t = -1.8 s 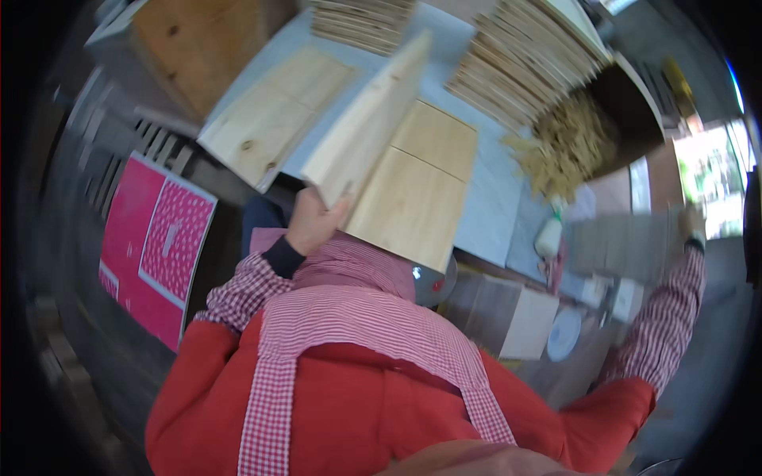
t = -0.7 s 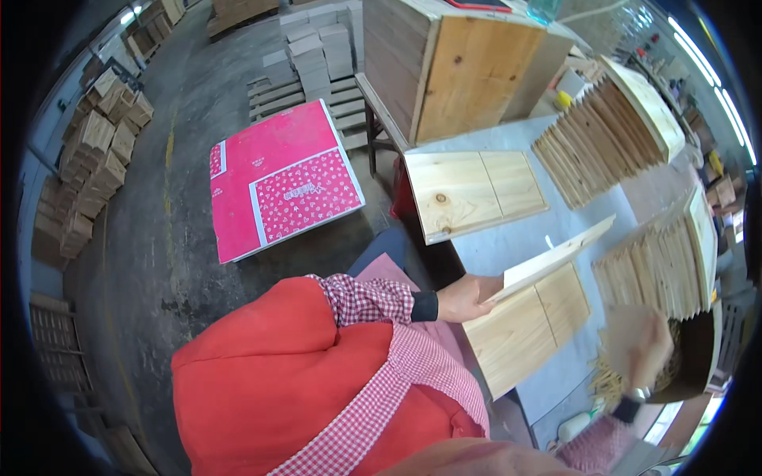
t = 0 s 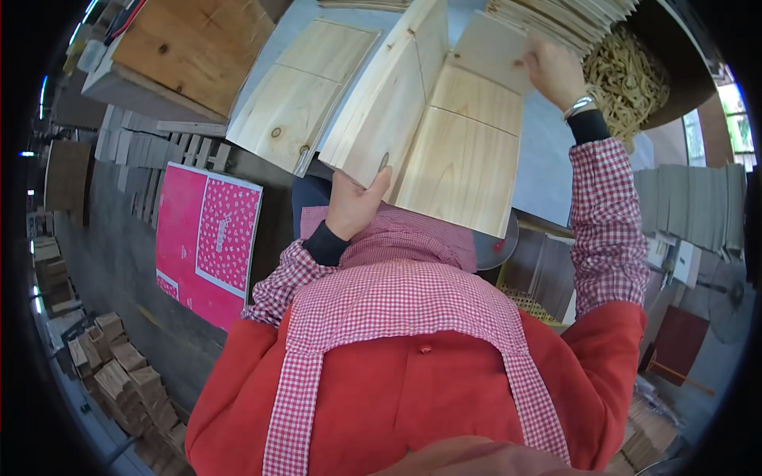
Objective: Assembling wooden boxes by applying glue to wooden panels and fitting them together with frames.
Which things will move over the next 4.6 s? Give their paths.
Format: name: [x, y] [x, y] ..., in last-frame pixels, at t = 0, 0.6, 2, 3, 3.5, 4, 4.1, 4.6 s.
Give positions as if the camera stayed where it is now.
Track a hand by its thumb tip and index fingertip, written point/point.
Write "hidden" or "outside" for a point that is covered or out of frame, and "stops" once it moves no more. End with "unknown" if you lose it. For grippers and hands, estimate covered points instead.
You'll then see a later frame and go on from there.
grooved wooden side panel: [387, 95] [394, 92] [434, 111] [416, 130] stops
thin wood-grain end panel: [492, 51] [495, 37] [506, 47] stops
thin pale divider sheet: hidden hidden hidden [588, 294] [579, 298] [584, 212] [565, 172] [510, 121]
left hand: [388, 171]/[383, 156] [384, 174]/[380, 157] [393, 200]/[388, 175] [552, 306]/[546, 298] [556, 303]/[554, 299] [487, 269]/[493, 261] [441, 255]/[449, 248] [364, 223]/[363, 194]
right hand: [525, 58]/[533, 46] [527, 42]/[527, 27] [513, 42]/[521, 30] [589, 293]/[601, 297] [588, 294]/[598, 300] [605, 218]/[619, 212] [589, 172]/[607, 166] [547, 115]/[564, 109]

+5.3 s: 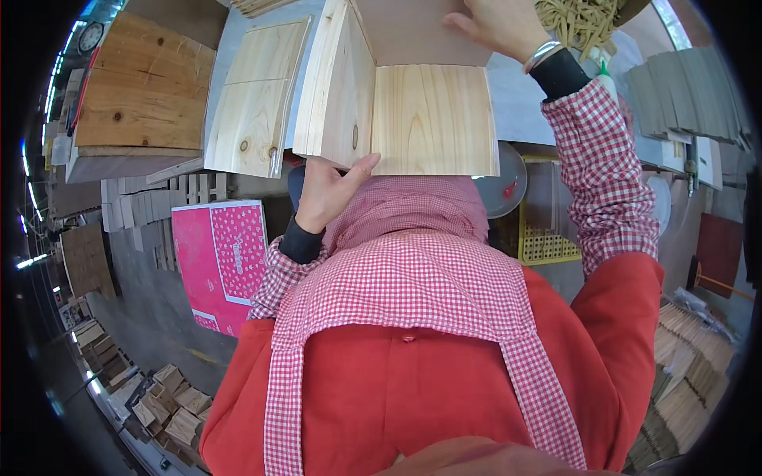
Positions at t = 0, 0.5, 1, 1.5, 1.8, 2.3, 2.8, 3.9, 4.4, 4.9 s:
grooved wooden side panel: [339, 81] [341, 80] [340, 64] [336, 64] [336, 64] [336, 64] [336, 64] [300, 84] stops
framed wooden side panel: hidden hidden hidden hidden hidden hidden [601, 100] [492, 77] [484, 75] [478, 69]
left hand: [374, 160]/[362, 146] [367, 158]/[357, 138] [368, 159]/[354, 132] outside unknown
right hand: [456, 16]/[470, 2] [455, 17]/[468, 1] [446, 19]/[457, 3] [481, 9]/outside [483, 47]/[497, 10] outside [591, 178]/[608, 166] [489, 151]/[496, 129] [479, 154]/[483, 146] [473, 162]/[478, 155]

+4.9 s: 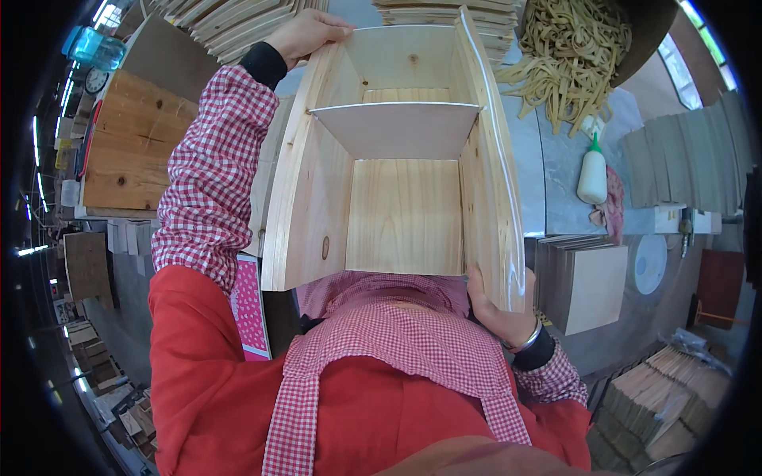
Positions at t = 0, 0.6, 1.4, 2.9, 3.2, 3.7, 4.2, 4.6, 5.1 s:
grooved wooden side panel: [312, 167] [306, 194] [306, 211] [299, 222] [291, 228] [319, 186] [319, 185] [306, 226] [306, 226]
grooved wooden base panel: [405, 205] [405, 205] [405, 205] [405, 205] [405, 205] [412, 204] [418, 206] [406, 255] [406, 255]
thin wood-grain end panel: [402, 57] [407, 70] [407, 70] hidden hidden [415, 52] [420, 44] [422, 37] hidden
thin pale divider sheet: [399, 131] [404, 127] [407, 133] [399, 137] [398, 135] [414, 121] [420, 117] [385, 144] [385, 144]
framed wooden side panel: [491, 167] [500, 170] [501, 179] [505, 177] [499, 176] [509, 167] [521, 159] [525, 147] [394, 333]
framed wooden panel with dark knot: [268, 167] [268, 167] [268, 167] [268, 167] [268, 167] [268, 167] [268, 167] [249, 184] [162, 234]
left hand: [347, 33]/[350, 36] [366, 95]/[374, 86] [369, 101]/[374, 95] [370, 105]/[365, 107] [369, 86]/[370, 80] [327, 113]/[350, 112] [339, 115]/[356, 108] [238, 228]/[248, 222] [211, 259]/[185, 238]
right hand: [475, 274]/[481, 266] [479, 262]/[482, 249] [483, 260]/[487, 246] [479, 264]/[488, 244] [474, 265]/[482, 245] [507, 159]/[498, 150] [521, 172]/[517, 161] [604, 204]/[591, 185] [488, 417]/[529, 424]

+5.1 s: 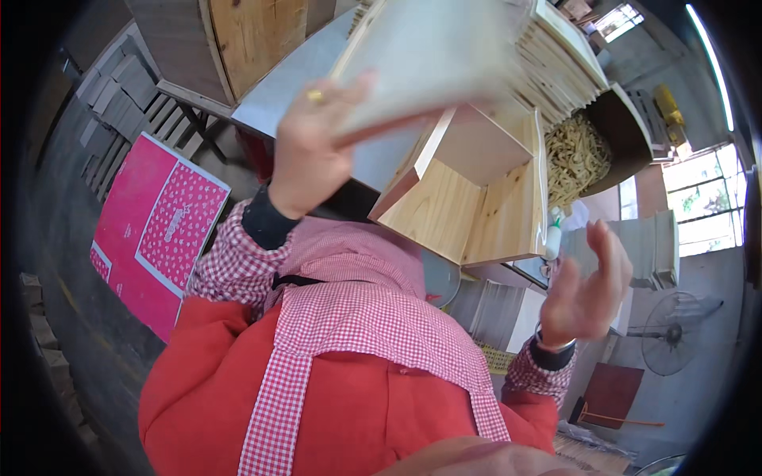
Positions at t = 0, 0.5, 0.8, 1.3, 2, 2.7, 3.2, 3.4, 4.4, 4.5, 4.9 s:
grooved wooden side panel: [414, 164] [414, 164] [432, 130] [414, 156] [398, 188] [391, 196] hidden hidden [397, 192] stops
framed wooden side panel: [512, 202] [512, 202] [512, 202] [512, 202] [517, 235] [520, 258] hidden hidden [501, 251] stops
framed wooden panel with dark knot: [429, 59] [533, 115] [514, 143] [497, 147] [485, 165] [496, 172] [480, 160] stops
tan rubber band: hidden hidden hidden hidden hidden hidden hidden [513, 154] [483, 173] [458, 194] [451, 184]
left hand: [348, 116]/[364, 80] [508, 189]/[542, 160] [431, 190]/[438, 129] [422, 186]/[437, 149] [401, 168]/[419, 143] [379, 163]/[399, 138] [318, 155]/[326, 144] [311, 147]/[318, 138] [369, 160]/[356, 132] [334, 174]/[325, 152] [329, 224]/[340, 211]
right hand: [590, 248]/[616, 223] [558, 204]/[554, 165] [544, 226]/[536, 186] [532, 220]/[521, 180] [511, 221]/[518, 192] [527, 255]/[542, 237] [517, 169]/[518, 167] [537, 158]/[537, 157] [601, 265]/[593, 274] [572, 270]/[567, 277] [486, 271]/[487, 270]

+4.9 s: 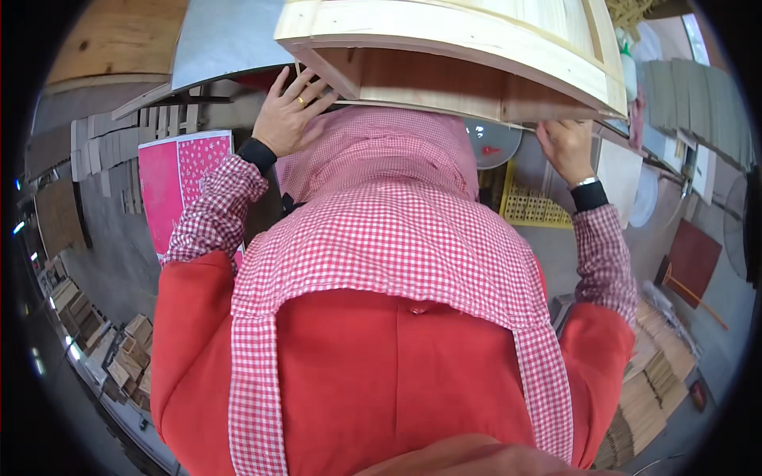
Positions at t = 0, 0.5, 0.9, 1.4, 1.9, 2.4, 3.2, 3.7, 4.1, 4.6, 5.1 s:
grooved wooden side panel: [331, 69] [331, 69] hidden hidden hidden hidden hidden [347, 63] outside [332, 71] [332, 71]
grooved wooden base panel: [431, 86] [431, 86] [431, 86] [431, 86] [431, 86] [431, 86] [438, 74] [442, 69] [407, 106] [431, 94] [431, 94]
framed wooden side panel: [548, 101] [543, 113] [547, 113] [554, 113] [561, 113] stops
framed wooden panel with dark knot: [464, 24] outside outside outside outside outside outside outside outside outside outside
tan rubber band: [458, 14] [447, 23] [429, 18] outside outside outside outside stops
tan rubber band: hidden hidden hidden hidden hidden hidden hidden hidden hidden [558, 20] [484, 69]
left hand: [323, 119]/[328, 99] [301, 110]/[308, 95] [586, 118]/[631, 110] [598, 128]/[618, 115] [332, 62]/[313, 13] [302, 59]/[293, 17] [300, 84]/[310, 43] [337, 39]/outside [332, 30]/outside [540, 144]/[599, 2] [396, 59]/[414, 65]
right hand: [543, 122]/[544, 121] [551, 91]/[571, 73] [591, 76]/[595, 69] outside outside outside outside unknown

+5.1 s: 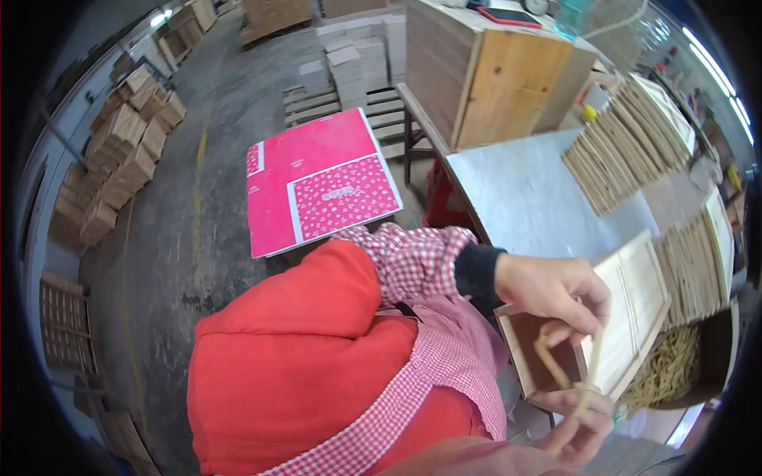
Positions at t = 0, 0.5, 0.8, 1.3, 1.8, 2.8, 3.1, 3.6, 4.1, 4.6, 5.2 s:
tan rubber band: [571, 363] [563, 329] [544, 335] [535, 350] [557, 329] [583, 342] hidden hidden hidden hidden hidden
left hand: [587, 343]/[582, 346] [517, 264]/[521, 244] [508, 257]/[516, 246] [492, 261]/[502, 258] [454, 279]/[481, 288] [450, 311]/[471, 308] [426, 317]/[437, 311] [347, 191]/[340, 184] [327, 170]/[319, 157] [322, 176]/[315, 161] [324, 178]/[316, 162]
right hand: [563, 419]/[584, 400] [602, 455]/[593, 460] [582, 445]/[574, 450] [565, 439]/[558, 449] [531, 426]/[533, 430] [568, 439]/[571, 437] [489, 426]/[485, 425] [459, 313]/[457, 314] [409, 166]/[409, 169] [381, 186]/[375, 181] [395, 205]/[396, 204]

